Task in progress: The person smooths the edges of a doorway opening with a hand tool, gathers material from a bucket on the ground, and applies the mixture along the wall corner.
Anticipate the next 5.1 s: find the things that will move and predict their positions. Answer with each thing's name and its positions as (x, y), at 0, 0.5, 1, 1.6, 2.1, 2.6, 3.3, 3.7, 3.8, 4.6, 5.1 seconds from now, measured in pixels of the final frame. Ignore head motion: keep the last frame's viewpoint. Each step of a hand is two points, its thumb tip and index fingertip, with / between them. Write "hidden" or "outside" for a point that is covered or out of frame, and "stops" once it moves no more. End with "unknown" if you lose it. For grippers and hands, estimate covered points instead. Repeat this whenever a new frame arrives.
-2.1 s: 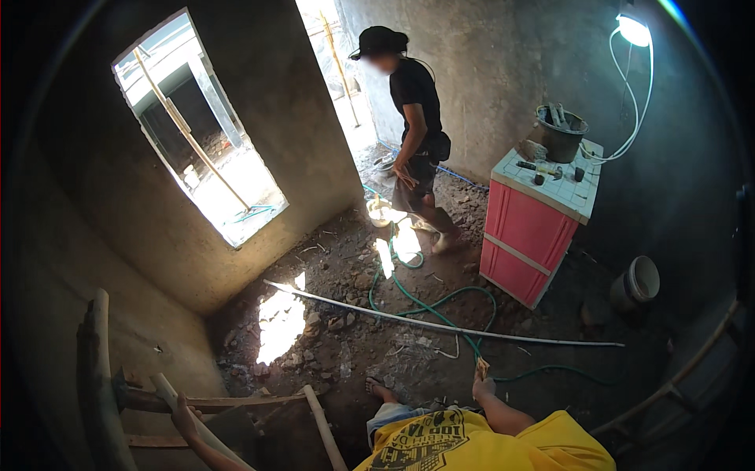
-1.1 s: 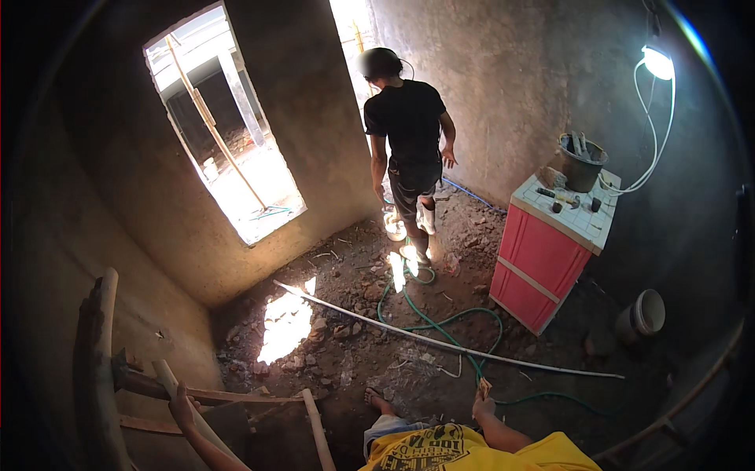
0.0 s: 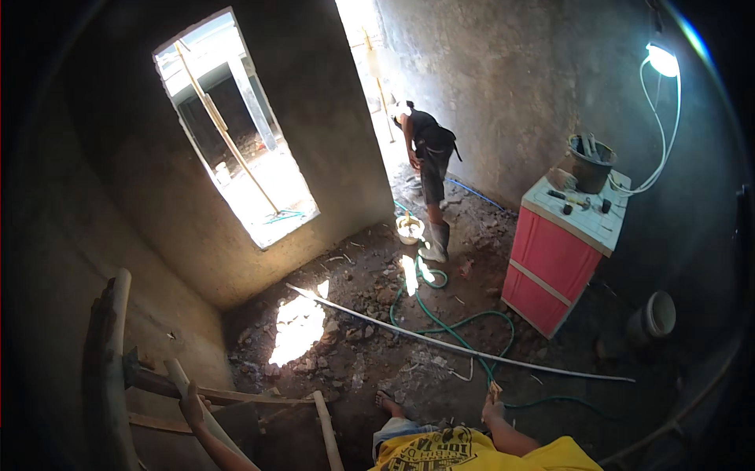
left hand: (192, 381)/(199, 392) (197, 382)/(180, 391) outside/(418, 411) (232, 460)/(297, 397) (220, 408)/(191, 415) (219, 422)/(200, 430) (217, 424)/(211, 431) stops

